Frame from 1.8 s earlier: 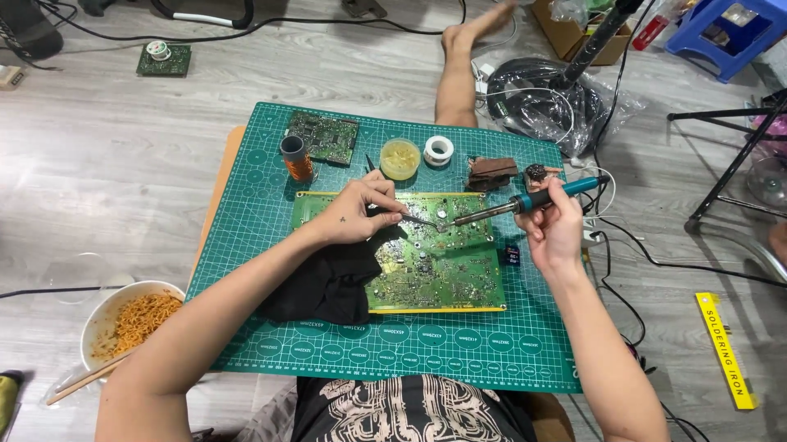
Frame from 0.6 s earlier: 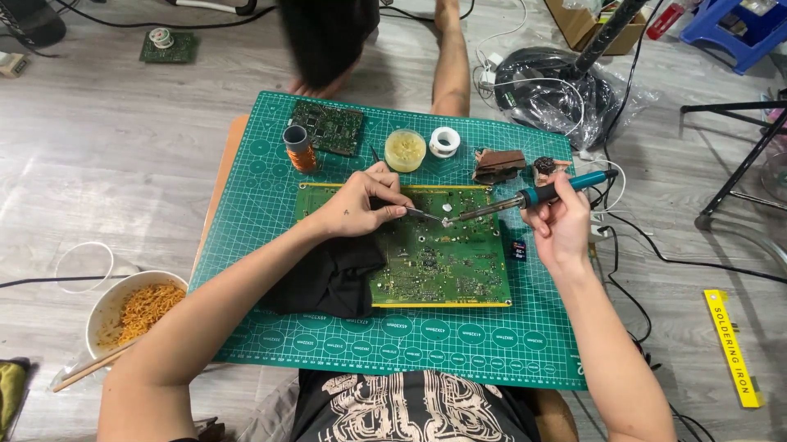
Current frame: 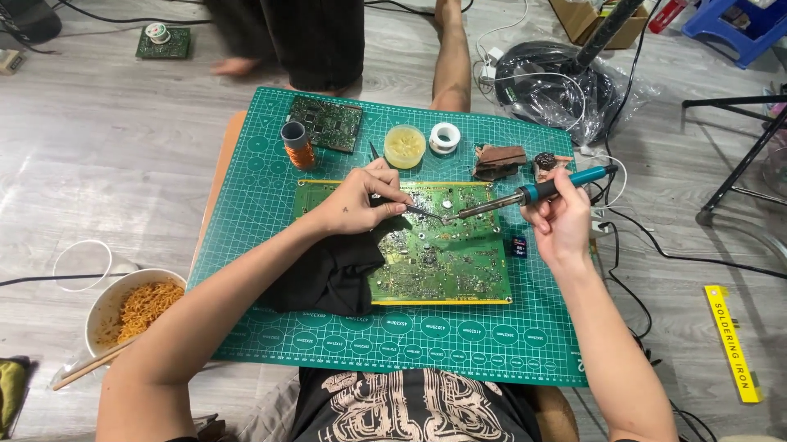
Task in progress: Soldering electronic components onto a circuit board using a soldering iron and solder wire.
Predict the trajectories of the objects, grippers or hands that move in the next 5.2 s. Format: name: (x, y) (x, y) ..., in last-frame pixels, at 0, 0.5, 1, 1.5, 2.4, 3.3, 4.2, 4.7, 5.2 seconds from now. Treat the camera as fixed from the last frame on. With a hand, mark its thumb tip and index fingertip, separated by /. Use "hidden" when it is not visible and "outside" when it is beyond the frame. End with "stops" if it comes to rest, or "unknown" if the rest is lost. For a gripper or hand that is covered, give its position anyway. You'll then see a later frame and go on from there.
teal soldering iron: (536, 193) (537, 192) (541, 191) (542, 191) (547, 179) (543, 176) (550, 185) stops
curved metal tweezers: (416, 210) (415, 209) (414, 210) (415, 209) (420, 201) (421, 201) (416, 200) (431, 220) (409, 215)
small silver component: (445, 219) (445, 219) (443, 218) (444, 219) (450, 208) (452, 209) (446, 209) (465, 223) (440, 222)
left hand: (405, 209)/(414, 205) (404, 210)/(413, 206) (403, 210)/(412, 206) (404, 208)/(413, 205) (407, 205)/(415, 201) (407, 204)/(416, 199) (402, 200)/(411, 196) (418, 226)/(428, 219) (400, 218)/(409, 214)
right hand: (567, 168)/(551, 179) (567, 169)/(552, 178) (569, 168)/(554, 177) (570, 166)/(554, 176) (566, 179)/(565, 185) (565, 176)/(570, 192) (576, 166)/(562, 174) (580, 167)/(565, 176) (583, 168)/(564, 175)

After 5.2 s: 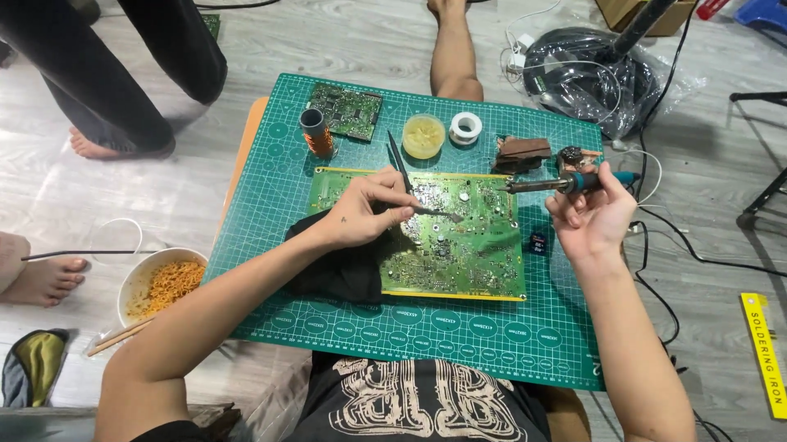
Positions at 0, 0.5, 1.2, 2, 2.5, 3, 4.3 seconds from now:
teal soldering iron: (578, 183) (566, 182) (552, 189) (561, 184) (551, 188) (550, 188) (573, 179)
small silver component: (455, 217) (461, 217) (463, 224) (463, 222) (462, 224) (462, 223) (467, 239)
right hand: (613, 162)/(591, 168) (602, 160)/(581, 167) (589, 161)/(569, 169) (597, 160)/(578, 167) (584, 162)/(568, 169) (585, 161)/(569, 168) (615, 160)/(596, 165)

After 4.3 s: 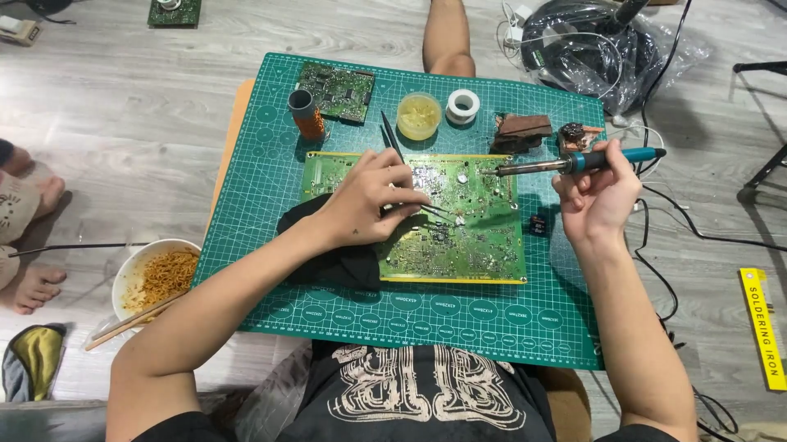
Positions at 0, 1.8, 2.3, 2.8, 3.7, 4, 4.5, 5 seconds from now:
teal soldering iron: (578, 162) hidden hidden (587, 152) (594, 158) stops
curved metal tweezers: (427, 207) (448, 197) (451, 195) (438, 192) (451, 212) (454, 215) (459, 218) (451, 208)
small silver component: (459, 221) (459, 221) (459, 221) (459, 221) (459, 221) (479, 227) (480, 225) (472, 212)
left hand: (421, 203)/(427, 202) (434, 199)/(438, 194) (434, 193)/(443, 187) (423, 195)/(437, 189) (429, 210)/(447, 204) (425, 210)/(444, 207) (435, 216)/(455, 208) (427, 208)/(443, 199)

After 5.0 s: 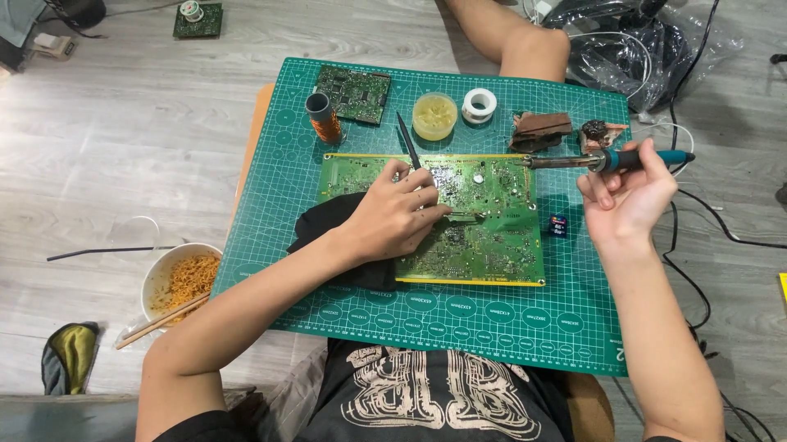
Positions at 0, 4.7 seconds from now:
curved metal tweezers: (456, 216) (450, 182)
small silver component: (480, 219) (480, 188)
left hand: (432, 217)/(447, 207) (437, 199)/(445, 186)

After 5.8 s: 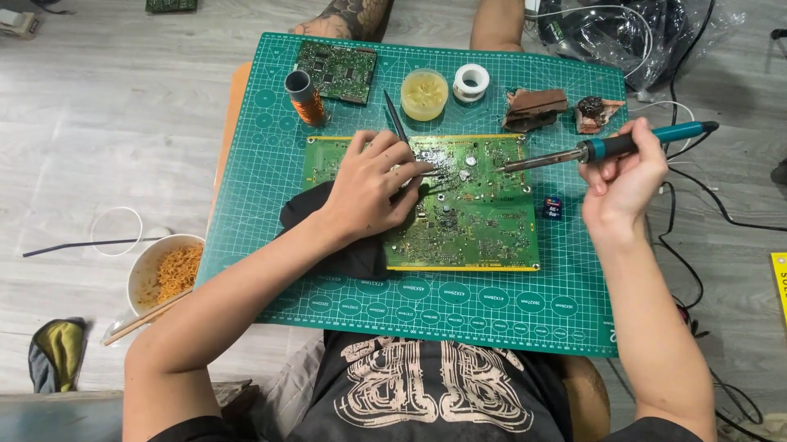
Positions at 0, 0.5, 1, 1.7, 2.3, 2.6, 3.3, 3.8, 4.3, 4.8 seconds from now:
teal soldering iron: (599, 149) (580, 156) (582, 152) (586, 157) (575, 163) (578, 163) (583, 159) (589, 156) (583, 154) (590, 154)
right hand: (648, 123)/(628, 136) (625, 128)/(616, 136) (630, 127)/(622, 136) (634, 127)/(623, 137) (622, 132)/(615, 143) (627, 135)/(623, 145) (634, 130)/(626, 142) (642, 126)/(631, 138) (630, 125)/(624, 137) (641, 126)/(632, 138)

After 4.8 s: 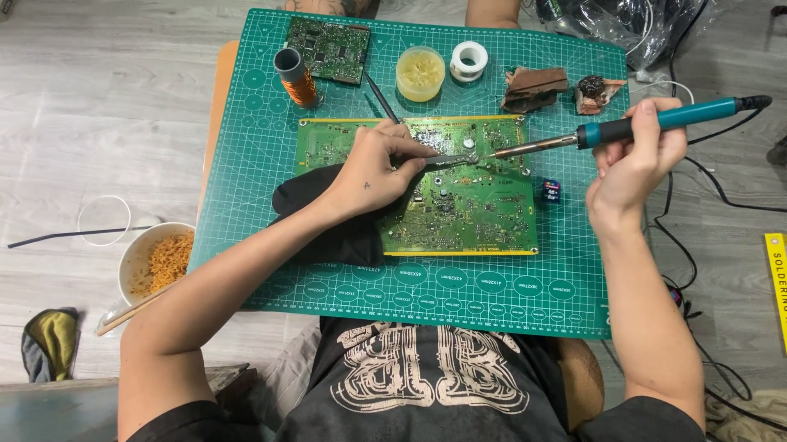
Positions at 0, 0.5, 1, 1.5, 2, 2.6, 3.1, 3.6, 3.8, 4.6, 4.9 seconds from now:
teal soldering iron: (593, 135) (598, 133) (589, 137) (588, 139) (591, 137) (588, 138) (590, 136) (612, 131) stops
curved metal tweezers: (443, 160) (439, 158) (440, 161) (439, 162) (439, 161) (438, 162) (438, 161) (435, 154) (430, 144) (431, 141) (423, 153)
small silver component: (472, 158) (473, 160) (474, 164) (474, 165) (473, 164) (473, 164) (473, 164) (472, 155) (468, 138) hidden hidden
left hand: (419, 164)/(434, 158) (414, 161)/(430, 158) (415, 161)/(429, 160) (416, 163)/(430, 162) (416, 162)/(429, 161) (415, 163)/(428, 162) (414, 163)/(428, 162) (413, 158)/(428, 153) (412, 149)/(425, 143) (400, 149)/(426, 136) (390, 156)/(394, 152)
right hand: (646, 105)/(636, 117) (653, 105)/(639, 114) (646, 107)/(635, 116) (645, 107)/(635, 114) (650, 106)/(639, 113) (645, 107)/(636, 111) (648, 105)/(635, 115) (674, 102)/(656, 113) (675, 102)/(658, 114) stops

